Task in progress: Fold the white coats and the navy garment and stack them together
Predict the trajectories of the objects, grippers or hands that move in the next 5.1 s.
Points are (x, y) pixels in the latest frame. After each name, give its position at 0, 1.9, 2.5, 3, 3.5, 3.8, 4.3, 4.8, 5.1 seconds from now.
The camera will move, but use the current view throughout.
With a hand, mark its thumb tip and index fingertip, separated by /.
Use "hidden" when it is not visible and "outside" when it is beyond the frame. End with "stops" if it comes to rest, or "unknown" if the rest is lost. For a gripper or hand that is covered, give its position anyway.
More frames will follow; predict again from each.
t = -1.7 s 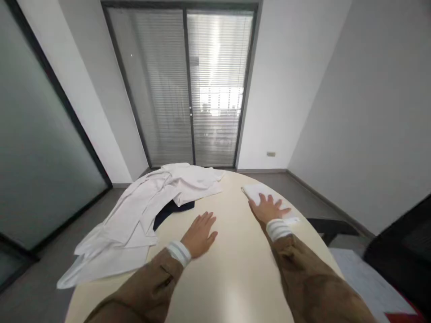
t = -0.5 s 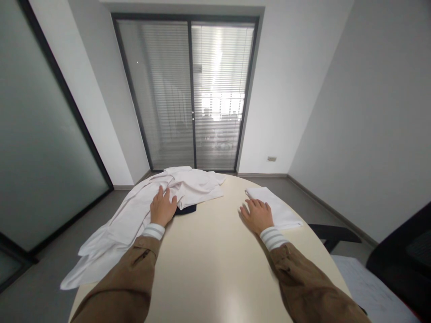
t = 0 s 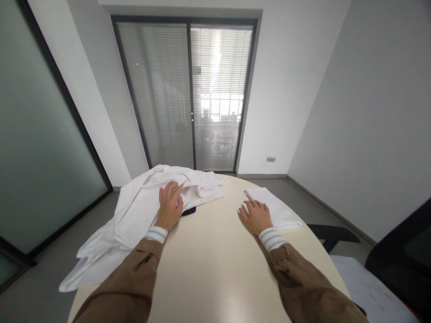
white lab coat: (165, 190) (214, 239) (222, 244) (225, 241) (227, 252) (226, 252) (225, 250) (226, 257) (229, 253)
right hand: (241, 208)/(244, 202) (230, 213)/(233, 224) (237, 215)/(235, 206) (262, 199)/(265, 194) unknown

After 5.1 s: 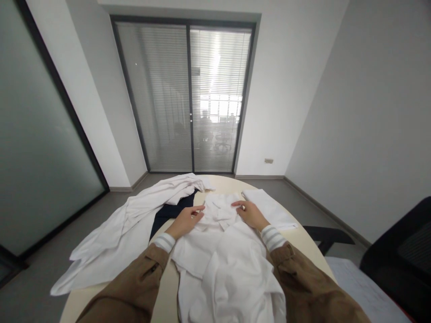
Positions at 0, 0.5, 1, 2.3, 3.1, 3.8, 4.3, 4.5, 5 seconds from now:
white lab coat: (224, 255) (223, 236) (223, 241) (224, 246) (225, 252) (224, 257) (225, 262) (226, 262) (226, 258)
left hand: (204, 216)/(206, 208) (188, 203)/(186, 193) (184, 215)/(179, 206) (172, 212)/(177, 209) (168, 217)/(175, 211) outside outside outside (190, 265)/(187, 261)
right hand: (238, 210)/(232, 206) (235, 192)/(236, 179) (243, 204)/(251, 190) (268, 198)/(271, 192) (272, 206)/(276, 200) (271, 214)/(269, 213) (285, 224)/(285, 221) (280, 209)/(278, 206) (270, 206)/(272, 207)

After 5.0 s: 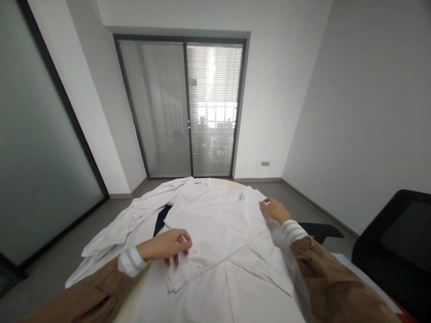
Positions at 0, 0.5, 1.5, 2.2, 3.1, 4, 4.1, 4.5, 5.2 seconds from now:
white lab coat: (224, 251) (223, 251) (222, 252) (222, 255) (219, 249) (208, 237) (207, 236) (207, 237) (214, 241)
left hand: (191, 251)/(188, 249) (189, 242)/(189, 245) (173, 215)/(177, 210) (178, 216)/(181, 206) (176, 215)/(179, 208) (181, 211)/(189, 205) (182, 211)/(190, 206) (183, 211)/(189, 204) (190, 222)/(191, 211)
right hand: (261, 203)/(264, 203) (264, 203)/(263, 205) (222, 237)/(217, 220) (196, 263)/(193, 235) (202, 223)/(200, 213) (194, 204)/(195, 193) (194, 202)/(195, 192) (196, 197)/(196, 192) (193, 200)/(195, 202)

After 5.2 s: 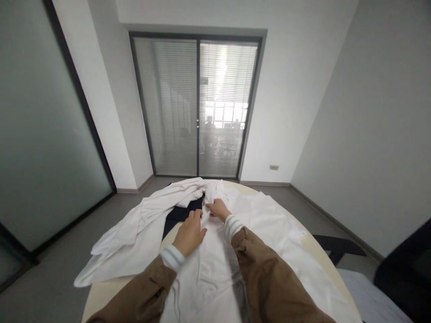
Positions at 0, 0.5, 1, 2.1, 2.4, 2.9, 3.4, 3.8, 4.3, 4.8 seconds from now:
white lab coat: (228, 251) (235, 254) (246, 262) (250, 260) (250, 260) (250, 258) (248, 258) (248, 257) (252, 260) (253, 262)
left hand: (203, 229)/(204, 217) (216, 238)/(212, 235) (233, 256)/(228, 261) outside outside outside outside (260, 321)/(267, 311) (233, 273)/(232, 247) (231, 264)/(234, 254)
right hand: (204, 204)/(206, 206) (211, 216)/(213, 210) unknown

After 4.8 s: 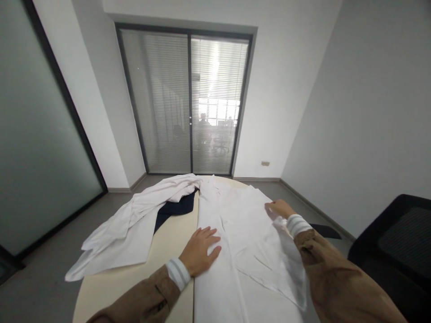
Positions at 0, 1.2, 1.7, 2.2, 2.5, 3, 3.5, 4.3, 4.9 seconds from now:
white lab coat: (239, 247) (231, 246) (234, 243) (235, 241) (234, 235) (230, 231) (229, 227) (236, 238) (226, 238)
left hand: (218, 249)/(221, 240) (200, 253)/(211, 242) (228, 225)/(230, 211) (238, 229)/(239, 216) (241, 229)/(241, 214) unknown
right hand: (267, 205)/(270, 212) (251, 201)/(254, 199) unknown

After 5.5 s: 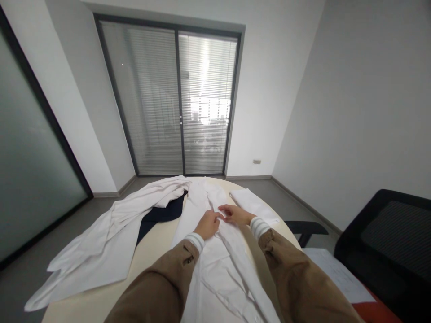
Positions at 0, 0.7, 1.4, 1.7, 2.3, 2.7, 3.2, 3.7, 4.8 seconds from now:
white lab coat: (214, 247) (212, 248) (209, 247) (206, 247) (204, 249) (205, 248) (204, 248) (201, 247) (199, 249)
left hand: (216, 221)/(224, 220) (222, 238)/(219, 220) (215, 249)/(226, 245) (230, 289)/(236, 280) (234, 315)/(240, 305) (221, 304)/(231, 306) outside outside unknown
right hand: (225, 221)/(218, 210) (224, 219)/(218, 210) (223, 220)/(220, 210) (224, 220)/(220, 212) (224, 220)/(220, 213) (224, 222)/(219, 217) (215, 220)/(213, 222) (212, 217)/(210, 217) (212, 217)/(210, 216)

